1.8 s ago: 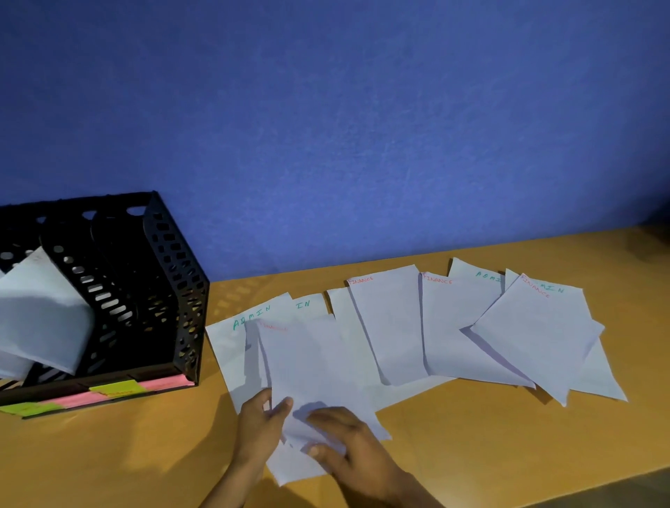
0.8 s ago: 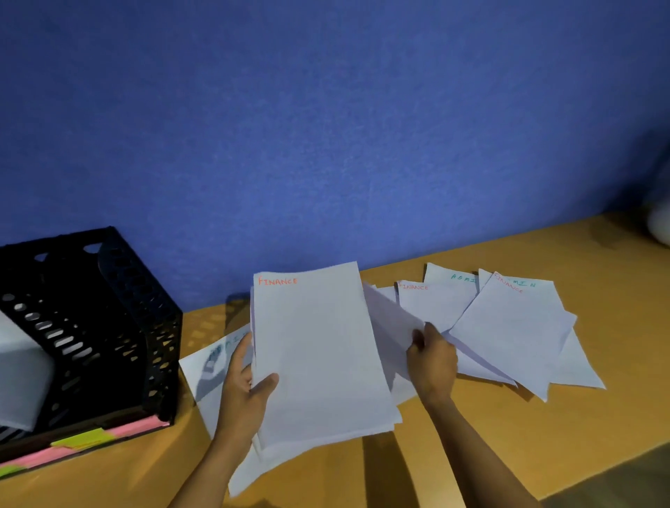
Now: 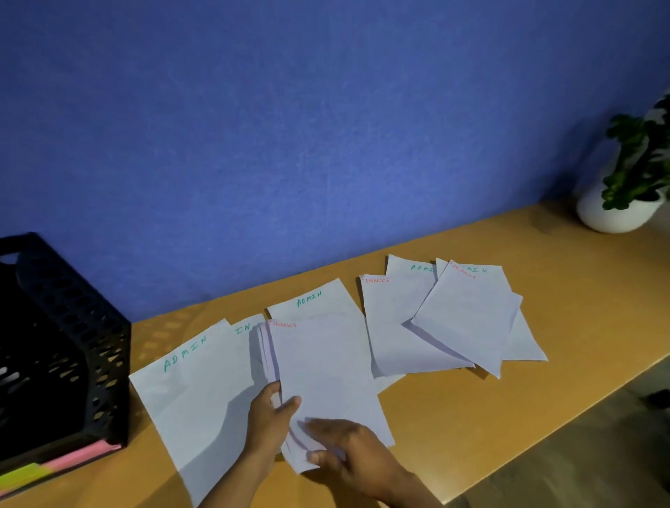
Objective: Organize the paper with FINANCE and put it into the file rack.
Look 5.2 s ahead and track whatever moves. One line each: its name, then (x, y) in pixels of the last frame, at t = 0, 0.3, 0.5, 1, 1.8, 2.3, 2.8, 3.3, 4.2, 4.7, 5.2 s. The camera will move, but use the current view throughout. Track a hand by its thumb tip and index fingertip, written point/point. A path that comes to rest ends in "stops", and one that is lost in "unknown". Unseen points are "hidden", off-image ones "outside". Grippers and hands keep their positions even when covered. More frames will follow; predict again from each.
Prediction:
stack of FINANCE papers: (319, 396) (328, 397) (329, 397) (321, 395) (332, 394) (333, 396) (328, 400) (321, 409) (233, 465) (213, 385) (198, 403)
white sheet marked FINANCE: (403, 330) (403, 330) (402, 323) (343, 348) (346, 373) (346, 377) hidden hidden hidden hidden hidden
white sheet marked FINANCE: (468, 314) (468, 314) (468, 314) (468, 314) (468, 314) (428, 338) (334, 391) (326, 408) hidden hidden hidden
left hand: (300, 395)/(292, 388) (297, 408)/(283, 375) (299, 407)/(285, 366) (293, 381)/(294, 377) (301, 412)/(294, 377) (300, 417)/(297, 386) (281, 401)/(289, 396) (291, 425)/(262, 384) (177, 480)/(171, 438) (142, 453)/(125, 431) (152, 440)/(132, 420)
right hand: (308, 448)/(299, 418) (371, 389)/(377, 360) (400, 374)/(394, 347) (338, 413)/(320, 391) (435, 367)/(436, 353) (410, 385)/(396, 369) (343, 463)/(329, 462) (365, 414)/(374, 400) (271, 448)/(265, 419) (237, 398)/(240, 377) (222, 411)/(225, 388)

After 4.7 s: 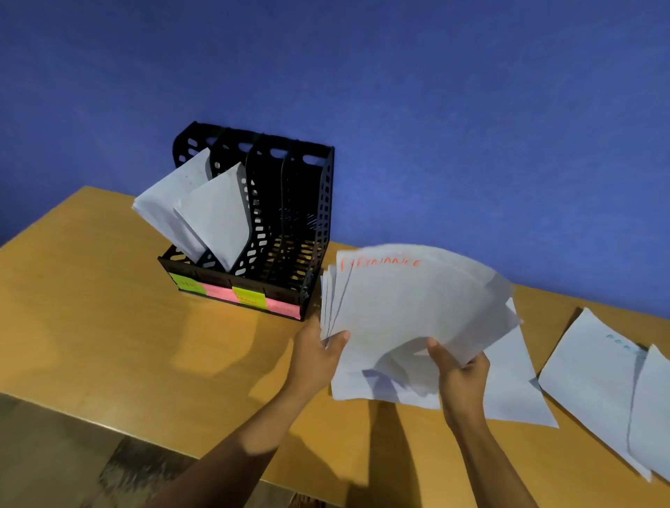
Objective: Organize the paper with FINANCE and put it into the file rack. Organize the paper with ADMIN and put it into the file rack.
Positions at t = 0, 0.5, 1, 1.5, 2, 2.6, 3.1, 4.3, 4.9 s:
stack of FINANCE papers: (408, 319) (388, 325) (380, 320) (347, 267) (262, 212) (232, 194) (261, 200) (249, 232) (249, 232)
stack of ADMIN papers: (366, 385) (366, 385) (366, 385) (366, 385) (366, 385) (366, 385) (366, 385) (373, 334) (377, 335)
left hand: (345, 332)/(339, 311) (353, 328)/(340, 306) (340, 312)/(338, 291) (372, 299)/(338, 251) (258, 229)/(272, 221) (219, 193)/(219, 179) (259, 211)/(253, 231) (353, 356)/(336, 338) (341, 372)/(336, 352)
right hand: (425, 341)/(439, 326) (401, 342)/(414, 328) (400, 326)/(407, 319) (364, 284)/(364, 269) (271, 299)/(265, 249) (281, 326)/(289, 285) (285, 331)/(290, 285) (408, 382)/(433, 372) (418, 401)/(428, 372)

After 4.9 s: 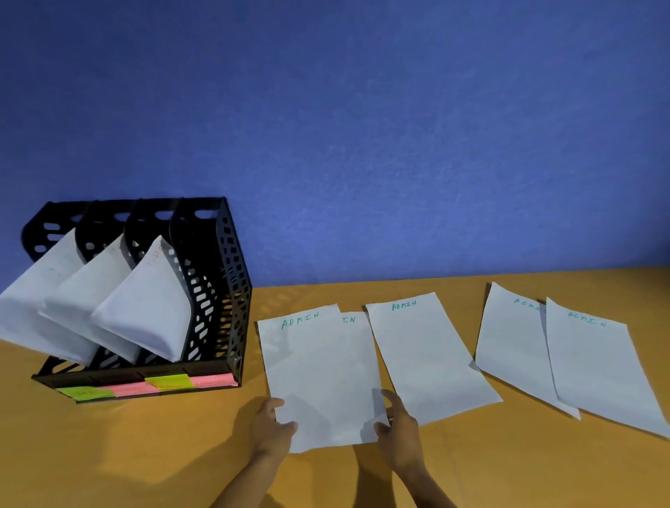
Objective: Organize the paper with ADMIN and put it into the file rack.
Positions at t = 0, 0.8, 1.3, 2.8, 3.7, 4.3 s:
stack of ADMIN papers: (319, 377) (379, 387) (404, 418) (426, 400) (410, 390) (410, 397)
white sheet marked ADMIN: (429, 356) (429, 356) (429, 356) (408, 400) (396, 396) hidden
white sheet marked ADMIN: (518, 346) (518, 346) (518, 346) (518, 346) (515, 342) (437, 369)
left hand: (295, 429)/(284, 407) (328, 420)/(321, 402) (370, 409)/(355, 404) (388, 401)/(378, 391) (385, 402)/(368, 380) (382, 373)/(359, 362)
right hand: (379, 426)/(381, 392) (440, 444)/(439, 423) (452, 478)/(450, 455) (488, 477)/(466, 432) (491, 395)/(489, 383) (439, 451)/(420, 418)

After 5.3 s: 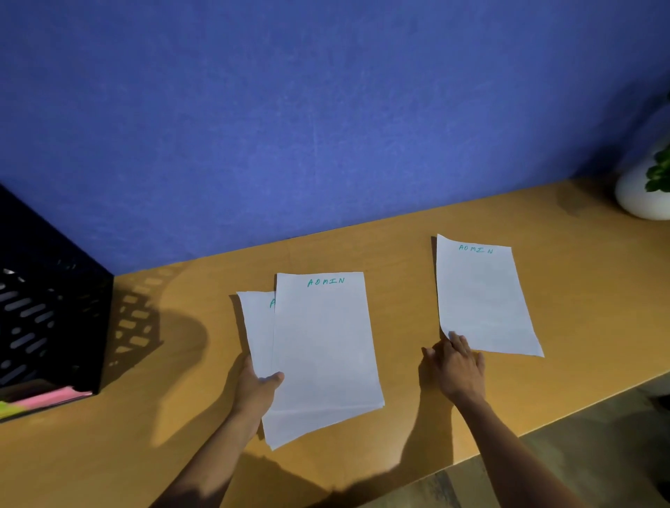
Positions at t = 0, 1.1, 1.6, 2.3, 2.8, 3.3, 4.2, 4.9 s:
stack of ADMIN papers: (309, 367) (309, 358) (303, 387) (219, 305) (201, 347) (185, 362) (178, 337) (166, 318)
white sheet marked ADMIN: (485, 296) (316, 339) (302, 377) hidden hidden hidden hidden hidden
left hand: (282, 374)/(270, 351) (286, 381)/(274, 355) (265, 413)/(260, 375) (186, 345)/(186, 333) (173, 366)/(160, 348) (143, 355)/(109, 320) (128, 354)/(92, 309) (130, 347)/(145, 336)
right hand: (430, 348)/(441, 344) (340, 369)/(348, 347) (329, 365)/(327, 343) (257, 321)/(248, 314) (238, 353)/(241, 330) (228, 348)/(227, 320) (233, 315)/(207, 307) (202, 328)/(185, 312)

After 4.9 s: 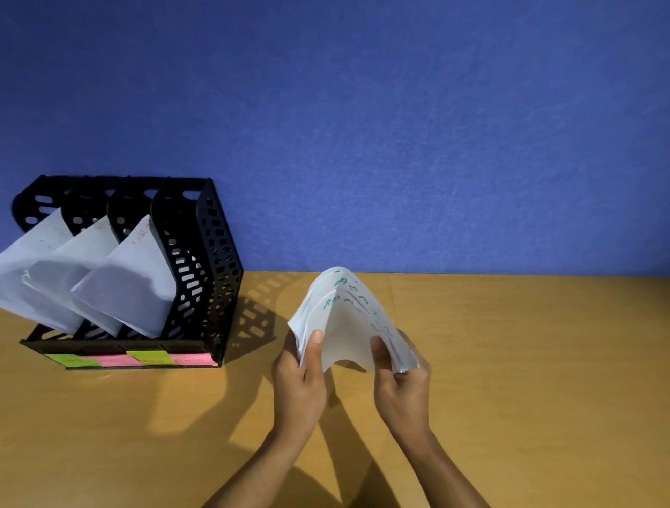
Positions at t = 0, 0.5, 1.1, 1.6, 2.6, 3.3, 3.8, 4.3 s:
stack of ADMIN papers: (349, 319) (338, 344) (319, 353) (265, 334) (181, 341) (221, 380) (125, 367) (35, 261)
left hand: (316, 335)/(322, 329) (321, 360)/(313, 346) (289, 349)/(281, 345) (295, 377)/(268, 341) (218, 398)/(204, 349) (237, 442)/(243, 391) (148, 446)/(142, 382) (39, 321)/(74, 306)
right hand: (377, 336)/(372, 318) (362, 351)/(352, 342) (350, 358)/(345, 355) (291, 338)/(287, 328) (164, 378)/(188, 333) (247, 387)/(232, 378) (96, 419)/(97, 391) (138, 399)/(158, 360)

